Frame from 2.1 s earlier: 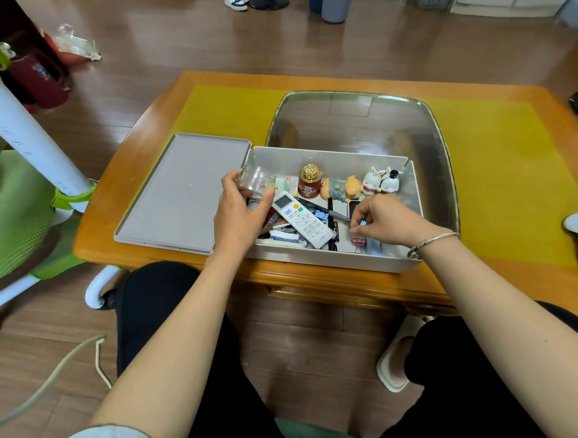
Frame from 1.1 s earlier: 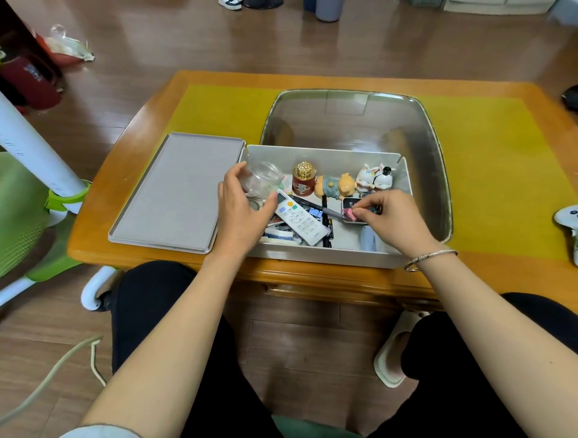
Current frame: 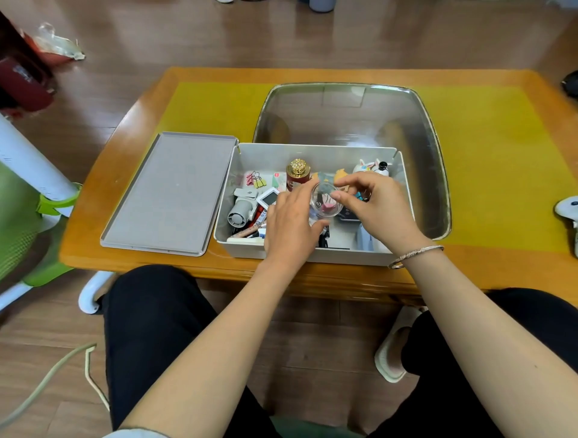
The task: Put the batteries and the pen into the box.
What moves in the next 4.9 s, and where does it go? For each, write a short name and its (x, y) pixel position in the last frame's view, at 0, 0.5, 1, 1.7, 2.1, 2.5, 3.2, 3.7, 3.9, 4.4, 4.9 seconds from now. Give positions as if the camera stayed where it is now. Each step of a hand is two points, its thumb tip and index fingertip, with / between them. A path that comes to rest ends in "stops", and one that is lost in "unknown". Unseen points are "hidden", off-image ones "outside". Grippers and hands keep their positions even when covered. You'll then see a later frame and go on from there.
small clear plastic jar: (326, 200) (327, 204) (324, 200) (254, 174) (260, 177) (263, 179) (273, 190) (310, 195) (313, 194) (317, 198) (237, 174)
pink binder clip: (329, 202) (330, 210) (330, 204) (262, 170) (267, 174) (269, 175) (274, 191) (311, 192) (312, 191) (323, 197) (236, 166)
blue binder clip: hidden hidden hidden hidden hidden (336, 213) (345, 209) (345, 193) (343, 196) (313, 202) (230, 178)
gray and black pen: (296, 206) (296, 206) (296, 206) (296, 206) (296, 206) (311, 202) (293, 201) stops
left hand: (327, 219)/(315, 178) (332, 222)/(316, 182) (333, 218)/(315, 181) (273, 184)/(238, 164) (277, 187)/(243, 167) (280, 190)/(247, 169) (286, 209)/(262, 170) (320, 213)/(306, 174) (318, 214)/(307, 173) (328, 216)/(310, 180) (253, 190)/(226, 160)
right hand: (333, 191)/(334, 185) (348, 202)/(344, 189) (348, 176)/(344, 177) (306, 227)/(297, 212) (315, 231)/(316, 229) (346, 204)/(342, 201) (357, 202)/(346, 199) (354, 197)/(351, 187) (354, 196)/(354, 186) (337, 184)/(331, 177) (317, 210)/(309, 200)

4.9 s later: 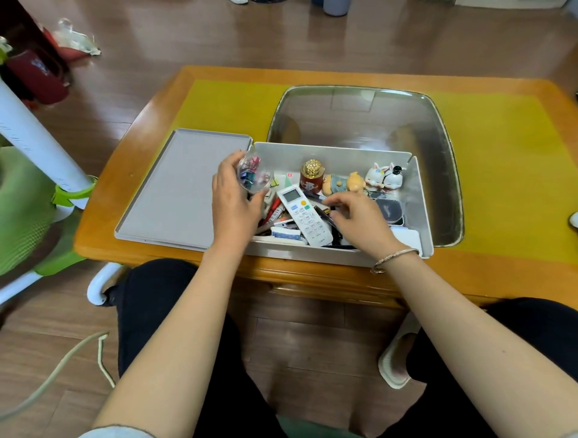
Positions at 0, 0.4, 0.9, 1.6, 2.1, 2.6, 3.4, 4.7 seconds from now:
small clear plastic jar: (254, 172) (250, 172) (243, 173) (219, 182) (218, 185) (220, 184) (267, 185) (274, 187)
white remote control: (304, 216) (302, 216) (330, 237) stops
pink binder clip: (254, 164) (254, 167) (244, 170) (218, 176) (218, 177) (235, 179) (263, 181) hidden
gray and black pen: (318, 204) (318, 204) (318, 204) (298, 201) (288, 200) (313, 197) (312, 199) hidden
left hand: (269, 189)/(244, 158) (272, 182)/(239, 155) (273, 179)/(238, 154) (220, 186)/(213, 162) (224, 182)/(212, 167) (216, 174)/(213, 165) (251, 167)/(266, 164) (273, 183)/(274, 163)
right hand: (331, 211)/(323, 201) (314, 237)/(315, 221) (319, 208)/(332, 224) (308, 206)/(308, 208) (307, 182)/(310, 183) (336, 162)/(329, 161) (325, 200)/(329, 203) (284, 178)/(283, 178)

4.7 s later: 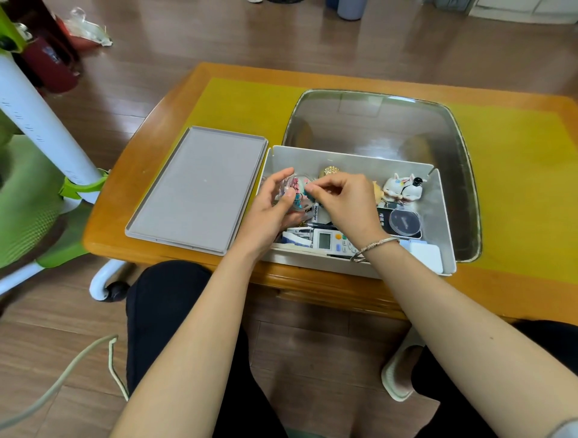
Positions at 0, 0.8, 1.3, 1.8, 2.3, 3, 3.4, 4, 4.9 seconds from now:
small clear plastic jar: (295, 193) (236, 183) (243, 178) (236, 175) (243, 173) (278, 174) (276, 173) (240, 159) (256, 161)
teal binder clip: hidden hidden hidden (269, 210) (273, 192) (284, 164) (279, 168) (248, 154) (261, 158)
left hand: (294, 189)/(296, 169) (221, 177)/(225, 167) (228, 172)/(231, 162) (222, 175)/(223, 161) (235, 174)/(232, 156) (292, 190)/(274, 154) (290, 184)/(270, 150) (255, 166)/(225, 146) (271, 170)/(241, 145)
right hand: (306, 185)/(305, 185) (288, 240)/(288, 233) (289, 243)/(292, 216) (268, 200)/(272, 202) (272, 183)/(274, 191) (290, 158)/(290, 158) (302, 149)/(295, 149) (279, 173)/(283, 171) (291, 186)/(286, 183)

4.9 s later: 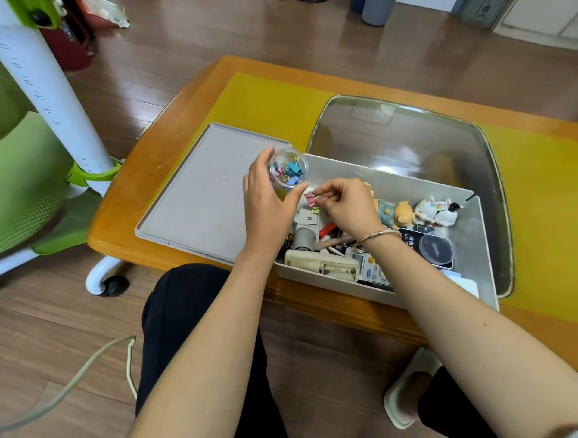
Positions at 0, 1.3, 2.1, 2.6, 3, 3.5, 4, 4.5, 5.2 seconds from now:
small clear plastic jar: (287, 171) (322, 201) (331, 202) (325, 204) (329, 205) (336, 202) (366, 215) (370, 215) (373, 220)
round translucent jar lid: (435, 249) (435, 249) (435, 249) (435, 249) (435, 249) (437, 250) (439, 250) (431, 245) (446, 219)
pink and yellow binder clips: (312, 200) (334, 205) (333, 196) (323, 202) (329, 202) (332, 198) hidden hidden hidden
left hand: (303, 182)/(272, 152) (343, 223)/(324, 180) (346, 224)/(330, 182) (341, 221)/(330, 185) (345, 221)/(331, 182) (354, 220)/(342, 178) (373, 194)/(366, 197) (391, 221)/(377, 201) (375, 213)/(378, 203)
right hand: (319, 199)/(314, 196) (327, 192)/(330, 180) (350, 189)/(349, 180) (333, 205)/(330, 191) (344, 194)/(340, 189) (413, 203)/(398, 203) (446, 242)/(454, 235) (423, 248)/(437, 239) (439, 217)/(450, 225)

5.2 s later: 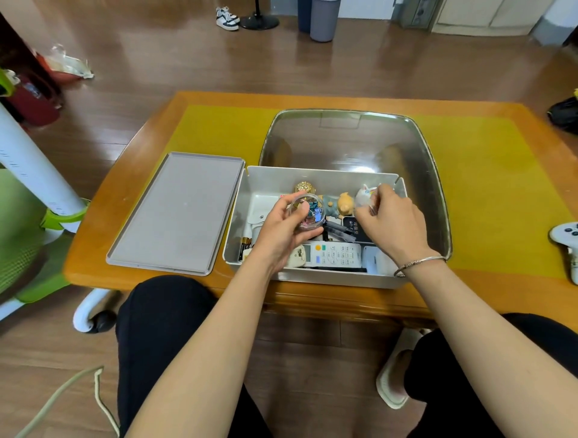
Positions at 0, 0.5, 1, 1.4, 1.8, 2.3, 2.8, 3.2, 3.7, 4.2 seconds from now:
small clear plastic jar: (308, 212) (309, 213) (304, 211) (316, 211) (317, 214) (318, 212) (318, 211) (316, 208) (321, 206) (326, 212)
round translucent jar lid: (367, 200) (339, 198) (329, 204) (319, 207) (319, 211) (319, 209) (319, 208) (320, 207) (332, 206) (337, 213)
left hand: (308, 206)/(310, 197) (308, 209)/(310, 198) (317, 217)/(310, 195) (312, 203)/(313, 196) (313, 205)/(313, 194) (311, 210)/(313, 200) (311, 210)/(315, 203) (315, 211)/(306, 197) (311, 201)/(312, 192) (319, 214)/(317, 196)
right hand: (360, 200)/(373, 205) (354, 190)/(349, 188) (343, 198)/(337, 195) (332, 199)/(328, 199) (333, 203)/(330, 200) (331, 202)/(326, 205) (333, 198)/(322, 207) (313, 223)/(319, 181) (326, 224)/(329, 187) (335, 201)/(328, 220)

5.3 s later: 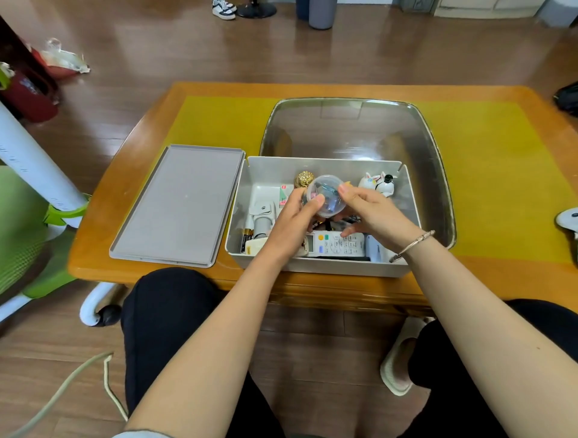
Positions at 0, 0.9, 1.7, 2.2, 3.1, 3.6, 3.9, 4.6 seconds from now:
small clear plastic jar: (323, 198) (323, 195) (327, 198) (313, 197) (282, 187) (275, 194) (247, 172) (261, 182)
round translucent jar lid: (327, 195) (334, 193) (337, 198) (319, 197) (284, 184) (274, 192) (237, 171) (260, 177)
left hand: (322, 196)/(325, 192) (310, 182)/(318, 180) (327, 198)/(332, 176) (303, 186)/(300, 179) (278, 194)/(274, 184) (278, 211)/(280, 166) (253, 189)/(244, 153) (264, 194)/(266, 157)
right hand: (336, 188)/(323, 203) (329, 214)/(326, 173) (330, 198)/(332, 191) (305, 214)/(313, 175) (293, 173)/(286, 182) (277, 171)/(277, 187) (276, 196)/(274, 188) (261, 227)/(261, 209)

